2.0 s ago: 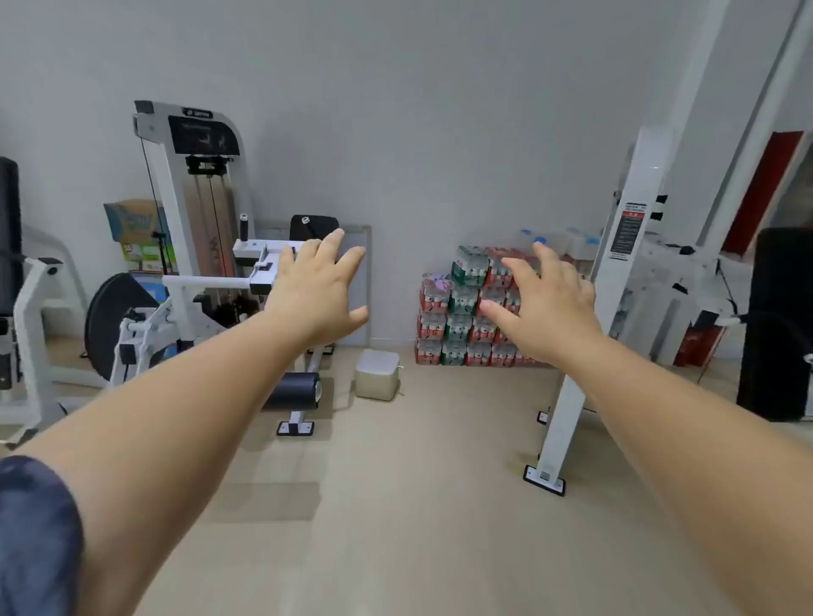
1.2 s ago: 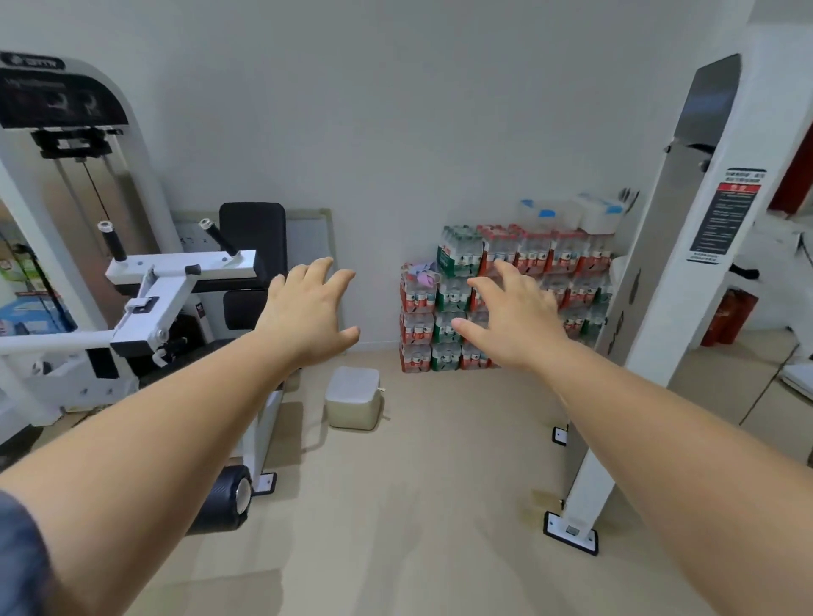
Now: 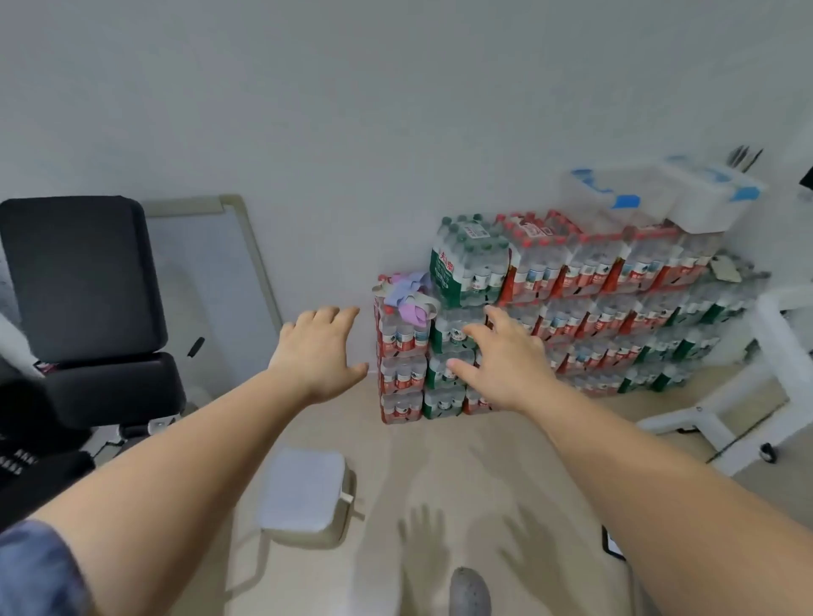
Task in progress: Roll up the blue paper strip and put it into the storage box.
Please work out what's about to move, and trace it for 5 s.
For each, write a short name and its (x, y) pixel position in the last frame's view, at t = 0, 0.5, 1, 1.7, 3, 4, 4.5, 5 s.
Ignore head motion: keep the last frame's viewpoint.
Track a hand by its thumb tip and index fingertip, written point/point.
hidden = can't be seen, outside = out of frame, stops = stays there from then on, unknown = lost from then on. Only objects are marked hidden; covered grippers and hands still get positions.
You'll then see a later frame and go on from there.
blue paper strip: (405, 288) (405, 288) (405, 288) (407, 289) (415, 204) (552, 222) (548, 238) (546, 237)
left hand: (369, 360)/(355, 304) (396, 286)/(385, 261) (388, 281)/(383, 276) (390, 307)/(392, 305) (430, 178)/(429, 176) (547, 203)/(545, 205) (535, 211)/(537, 210) (524, 207)/(527, 205)
right hand: (447, 358)/(463, 328) (439, 285)/(447, 275) (410, 274)/(420, 276) (405, 309)/(406, 300) (433, 182)/(430, 179) (553, 205)/(552, 207) (544, 219)/(542, 217) (540, 216)/(535, 214)

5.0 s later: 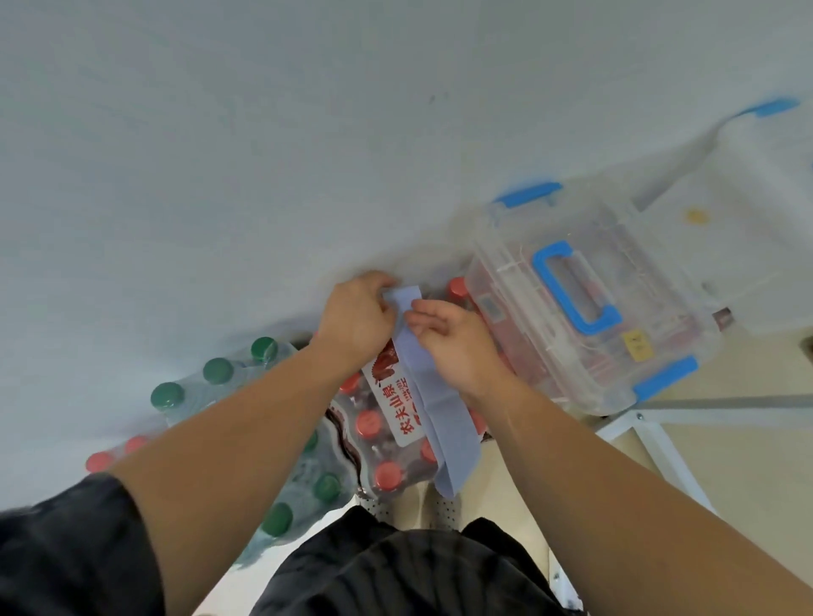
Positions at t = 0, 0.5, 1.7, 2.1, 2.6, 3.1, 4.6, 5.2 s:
blue paper strip: (440, 400) (437, 350) stops
off-white paper strip: (107, 555) (107, 555) (149, 536) (152, 539) (59, 598) outside (388, 415) (394, 448)
left hand: (383, 303)/(393, 281) (283, 395)/(274, 381) (74, 540)/(66, 522) (60, 525)/(81, 508) outside outside (343, 333)/(337, 337) (247, 407)/(230, 404)
right hand: (425, 331)/(415, 309) (328, 370)/(318, 358) (95, 522)/(96, 501) (99, 508)/(90, 498) outside/(12, 577) outside (383, 345)/(364, 329) (308, 376)/(305, 365)

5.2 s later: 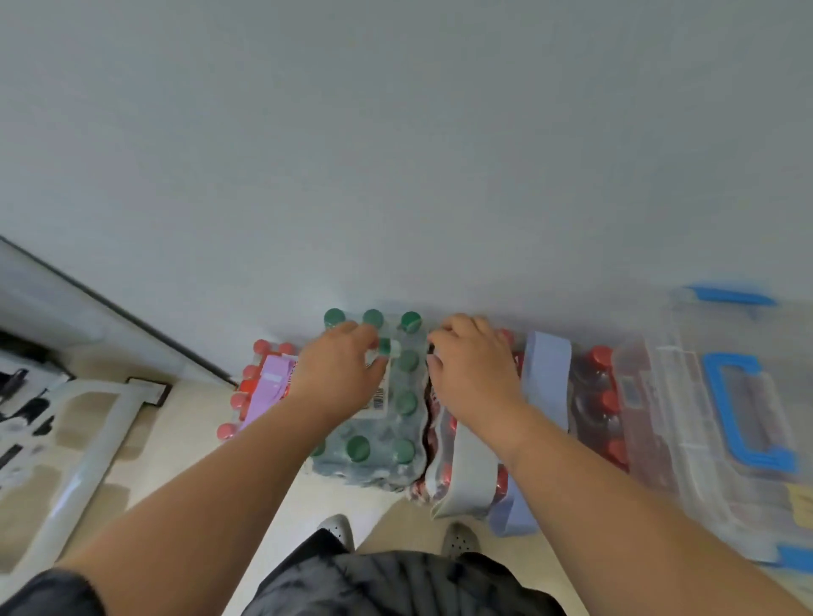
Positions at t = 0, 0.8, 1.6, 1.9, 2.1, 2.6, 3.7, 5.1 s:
blue paper strip: (544, 400) (544, 400) (544, 400) (544, 400) (544, 400) (544, 400) (544, 400) (534, 443)
pink paper strip: (268, 391) (268, 391) (252, 415) (221, 418) (212, 429) (263, 518) (380, 416) (368, 356)
left hand: (385, 352)/(374, 344) (224, 365)/(229, 360) (251, 363)/(254, 365) (213, 376)/(211, 381) (205, 399)/(191, 402) (252, 504)/(235, 516) (365, 318)/(369, 320) (538, 336)/(529, 337)
right hand: (436, 356)/(437, 347) (258, 365)/(274, 355) (265, 362)/(265, 367) (224, 377)/(225, 384) (222, 398)/(214, 402) (266, 501)/(250, 507) (382, 330)/(391, 321) (565, 369)/(557, 352)

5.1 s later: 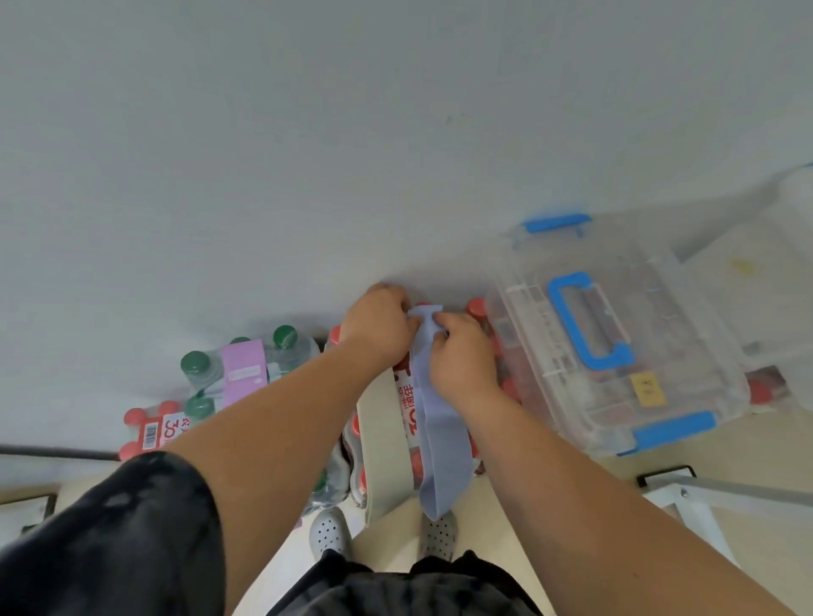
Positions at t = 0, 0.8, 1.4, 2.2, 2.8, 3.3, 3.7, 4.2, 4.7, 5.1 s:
blue paper strip: (438, 413) (451, 470) outside outside outside outside outside outside outside outside
left hand: (412, 309)/(406, 312) (435, 409)/(419, 413) outside outside outside outside outside outside outside outside
right hand: (445, 333)/(435, 317) (462, 394)/(459, 372) outside outside outside outside outside outside outside outside

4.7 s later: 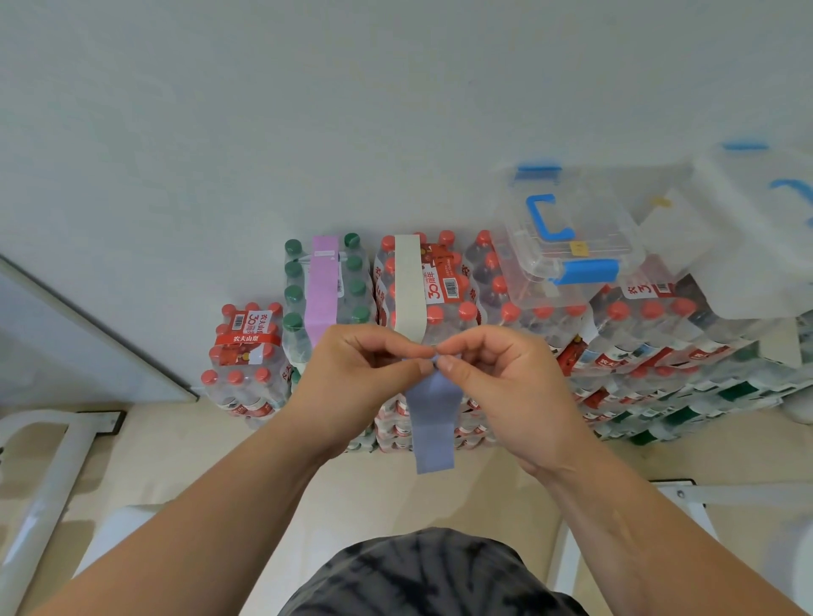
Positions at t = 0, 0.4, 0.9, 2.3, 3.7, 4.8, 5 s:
blue paper strip: (433, 413) (432, 395) (431, 399) (433, 398) (441, 384) (439, 382) (444, 379)
left hand: (426, 364)/(437, 353) (428, 356)/(434, 341) (426, 354)/(432, 340) (427, 354)/(432, 332) (435, 342)/(441, 319) (443, 338)/(452, 322) (447, 335)/(456, 316)
right hand: (440, 359)/(437, 350) (442, 348)/(451, 333) (445, 346)/(448, 339) (451, 341)/(454, 342) (454, 336)/(458, 325) (457, 320)/(456, 331) (460, 318)/(463, 327)

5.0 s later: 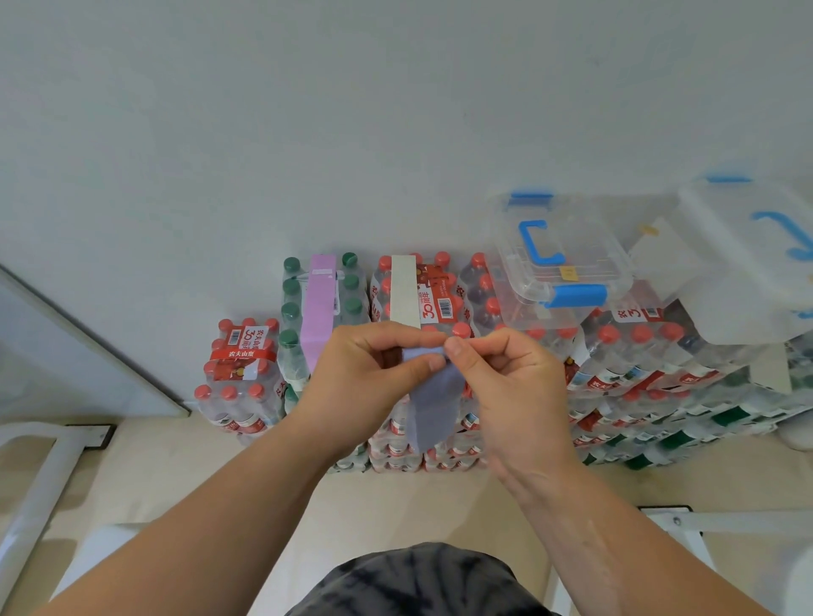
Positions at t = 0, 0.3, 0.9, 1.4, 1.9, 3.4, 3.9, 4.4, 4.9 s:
blue paper strip: (433, 399) (445, 384) (462, 406) (451, 408) (453, 394) (440, 376) (414, 376) (341, 388) (291, 389)
left hand: (437, 356)/(446, 338) (435, 362)/(434, 330) (439, 407)/(468, 348) (443, 416)/(458, 364) (434, 403)/(449, 353) (443, 344)/(446, 322) (422, 346)/(426, 324) (338, 360)/(339, 335) (289, 368)/(284, 343)
right hand: (450, 340)/(452, 348) (456, 340)/(459, 340) (445, 358)/(474, 323) (453, 377)/(462, 336) (451, 362)/(457, 329) (465, 334)/(470, 330) (444, 340)/(448, 341) (362, 357)/(357, 356) (316, 359)/(314, 363)

